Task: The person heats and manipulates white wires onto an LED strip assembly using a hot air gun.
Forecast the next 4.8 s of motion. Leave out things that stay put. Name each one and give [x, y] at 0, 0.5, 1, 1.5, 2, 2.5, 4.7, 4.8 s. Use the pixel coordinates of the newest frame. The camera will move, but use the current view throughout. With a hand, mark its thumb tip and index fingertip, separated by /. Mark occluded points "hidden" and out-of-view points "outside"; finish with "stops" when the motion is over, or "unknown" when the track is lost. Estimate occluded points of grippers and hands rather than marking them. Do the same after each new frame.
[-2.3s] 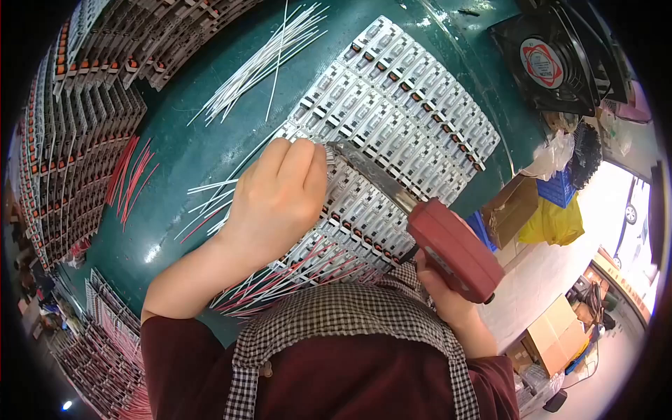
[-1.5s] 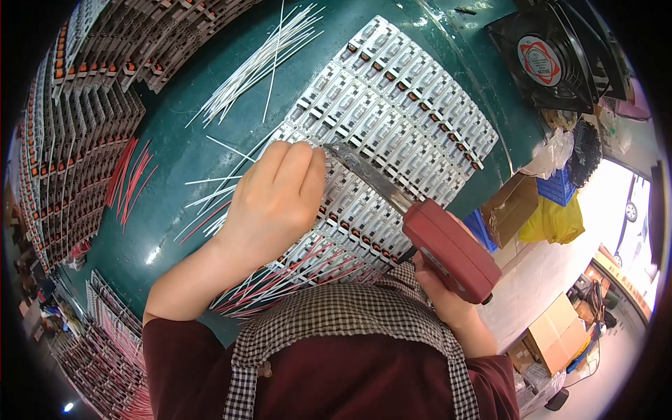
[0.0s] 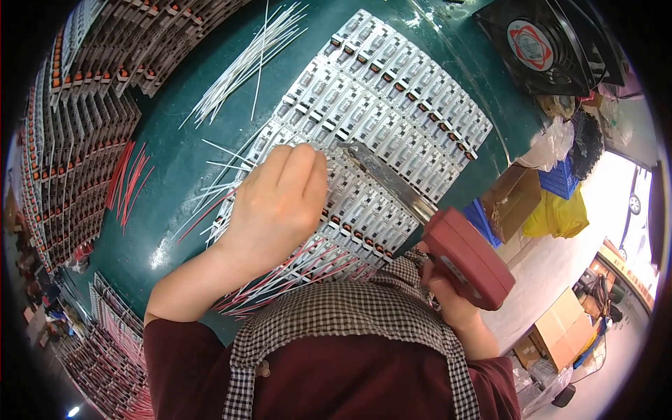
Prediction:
red soldering gun: [452, 241] [443, 248] [454, 251] [448, 253] [455, 255] [453, 260] [458, 265] [461, 267]
small bunch of white wires: [225, 189] [239, 190] [243, 187] [251, 187] [250, 189] [263, 192] [267, 199] [268, 196]
left hand: [307, 185]/[315, 159] [317, 191]/[326, 167] [317, 195]/[325, 171] [325, 200]/[336, 175] [325, 199]/[335, 173] [335, 204]/[347, 182] [343, 208]/[354, 189] [343, 208]/[355, 188]
right hand: [416, 279]/[426, 247] [412, 283]/[442, 233] [419, 288]/[431, 255] [416, 287]/[438, 241] [419, 291]/[435, 257] [421, 292]/[444, 251] [425, 297]/[443, 264] [428, 298]/[444, 265]

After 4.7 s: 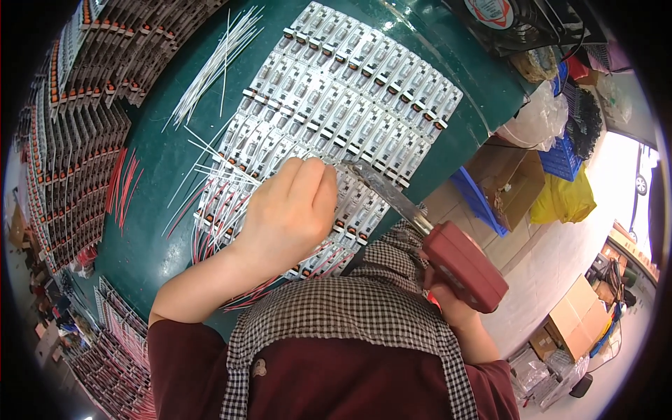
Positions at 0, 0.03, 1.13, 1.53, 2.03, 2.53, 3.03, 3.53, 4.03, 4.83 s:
red soldering gun: [449, 251] [452, 252] [573, 226] [573, 239] [483, 230] [425, 258] [481, 236] [473, 254] [460, 252] [459, 262]
small bunch of white wires: [239, 189] [240, 187] [291, 178] [269, 181] [392, 249] [394, 258] [308, 191] [344, 179] [248, 236] [247, 236]
left hand: [314, 194]/[323, 174] [314, 194]/[323, 173] [262, 193]/[284, 168] [248, 183]/[256, 169] [378, 259]/[380, 262] [395, 267]/[395, 273] [316, 220]/[337, 205] [324, 203]/[337, 181] [331, 200]/[338, 184] [328, 206]/[335, 188]
right hand: [415, 286]/[433, 250] [418, 287]/[434, 252] [551, 235]/[564, 219] [549, 248]/[565, 229] [459, 248]/[477, 223] [431, 265]/[448, 246] [443, 253]/[483, 224] [439, 287]/[464, 239] [423, 287]/[446, 242] [422, 293]/[450, 246]

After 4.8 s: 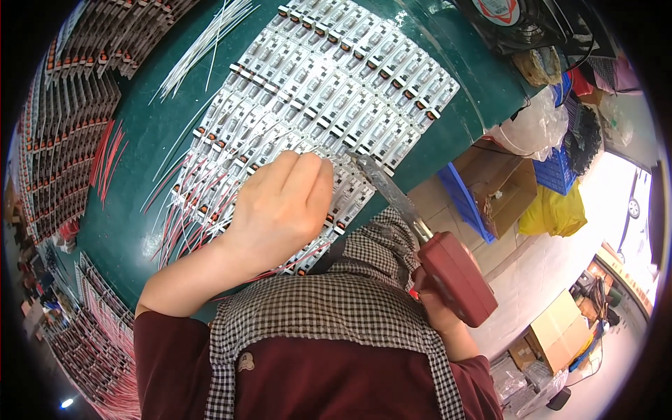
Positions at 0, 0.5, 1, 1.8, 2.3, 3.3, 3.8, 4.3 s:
red soldering gun: [445, 262] [446, 263] [438, 262] [431, 260] [452, 264] [446, 273] stops
left hand: [310, 190]/[318, 172] [320, 193]/[327, 178] [321, 190]/[328, 176] [321, 193]/[329, 173] [321, 195]/[331, 173] [334, 200]/[337, 188] [342, 206]/[358, 185] unknown
right hand: [404, 291]/[437, 245] [409, 291]/[442, 244] [403, 289]/[439, 247] [409, 276]/[426, 252] [417, 293]/[447, 248] [414, 289]/[443, 258] [416, 295]/[443, 256] [416, 290]/[440, 260]

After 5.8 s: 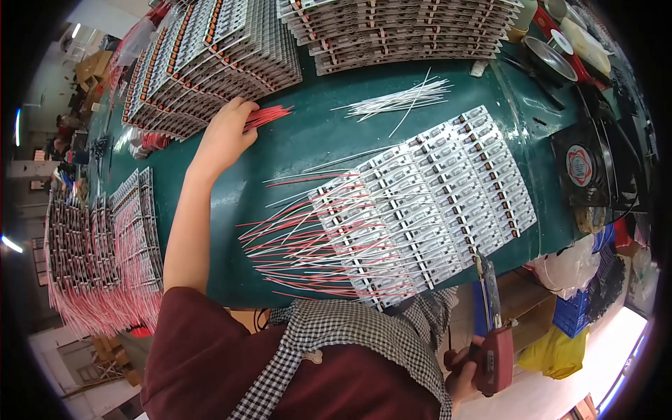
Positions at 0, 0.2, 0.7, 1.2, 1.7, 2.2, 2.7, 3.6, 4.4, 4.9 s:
red soldering gun: [497, 346] [497, 347] [498, 346] [497, 346] [497, 346] [530, 318] [471, 308] [472, 313] [501, 280] [499, 288]
bunch of red wires: [260, 115] [266, 113] [244, 124] [243, 128] [226, 111] [423, 317] [438, 335] [440, 337] [451, 338] [450, 342]
left hand: [249, 128]/[253, 107] [253, 125]/[256, 112] [255, 116]/[258, 117] [257, 115]/[258, 118] [223, 104]/[231, 94] [409, 303]/[417, 307] [439, 323]/[435, 328] [449, 321]/[444, 325] [460, 319]/[455, 323] [457, 322]/[456, 325]
right hand: [472, 364]/[479, 340] [468, 367]/[477, 339] [472, 365]/[480, 340] [472, 363]/[477, 338] [468, 364]/[480, 339] [488, 315]/[527, 301] [465, 323]/[498, 296] [474, 325]/[502, 303] [458, 314]/[493, 266] [458, 314]/[500, 269]

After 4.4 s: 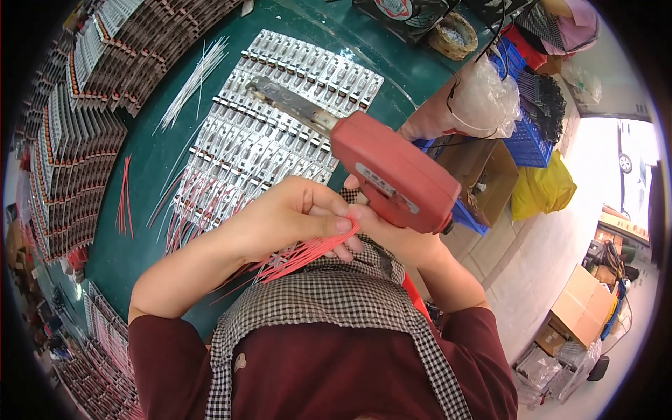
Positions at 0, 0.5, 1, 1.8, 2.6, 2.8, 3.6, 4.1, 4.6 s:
red soldering gun: [375, 157] [378, 167] [362, 208] [327, 129] [327, 145] [344, 143] [342, 152] [345, 162] [360, 164]
bunch of red wires: [310, 252] [311, 257] [290, 255] [166, 170] [160, 176] [160, 175] [166, 175] stops
left hand: [351, 224]/[356, 229] [353, 228]/[361, 231] [334, 234]/[342, 233] [211, 141]/[213, 127] [216, 140]/[210, 138] [216, 141]/[211, 141] [224, 144]/[218, 146] [220, 152]/[215, 150] [226, 153]/[224, 147]
right hand: [352, 219]/[358, 151] [354, 219]/[365, 149] [382, 225]/[376, 183] [318, 183]/[314, 133] [313, 196]/[323, 138] [324, 202]/[329, 159] [324, 204]/[332, 161] [327, 213]/[337, 161] [338, 216]/[343, 178]

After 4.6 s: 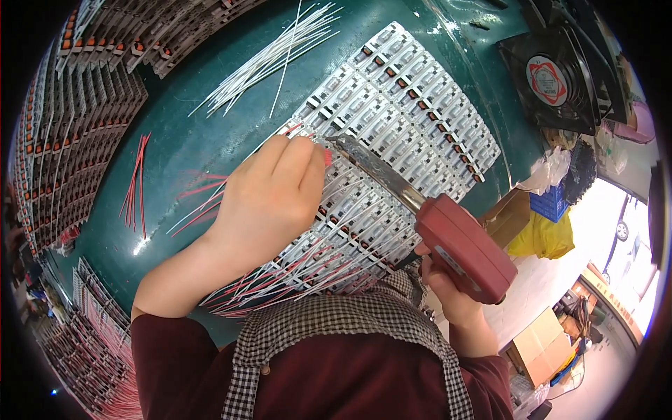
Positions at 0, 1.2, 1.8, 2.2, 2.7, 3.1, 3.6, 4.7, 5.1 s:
red soldering gun: [448, 231] [442, 233] [461, 245] [451, 243] [443, 245] [449, 256] [447, 260] [447, 271] [444, 270]
bunch of red wires: [215, 190] [216, 197] [215, 195] [226, 193] [228, 193] [226, 193] [228, 210] [226, 205] [233, 203]
left hand: [304, 173]/[304, 166] [303, 174]/[308, 161] [306, 173]/[310, 158] [318, 178]/[321, 167] [322, 177]/[322, 167] [321, 176]/[323, 165] [327, 187]/[330, 178] [322, 201]/[342, 177] [336, 194]/[342, 183]
right hand: [413, 277]/[425, 236] [406, 281]/[421, 235] [428, 293]/[454, 221] [417, 287]/[425, 247] [409, 287]/[431, 240] [408, 295]/[427, 256] [410, 297]/[423, 263] [412, 303]/[437, 258] [409, 304]/[432, 261]

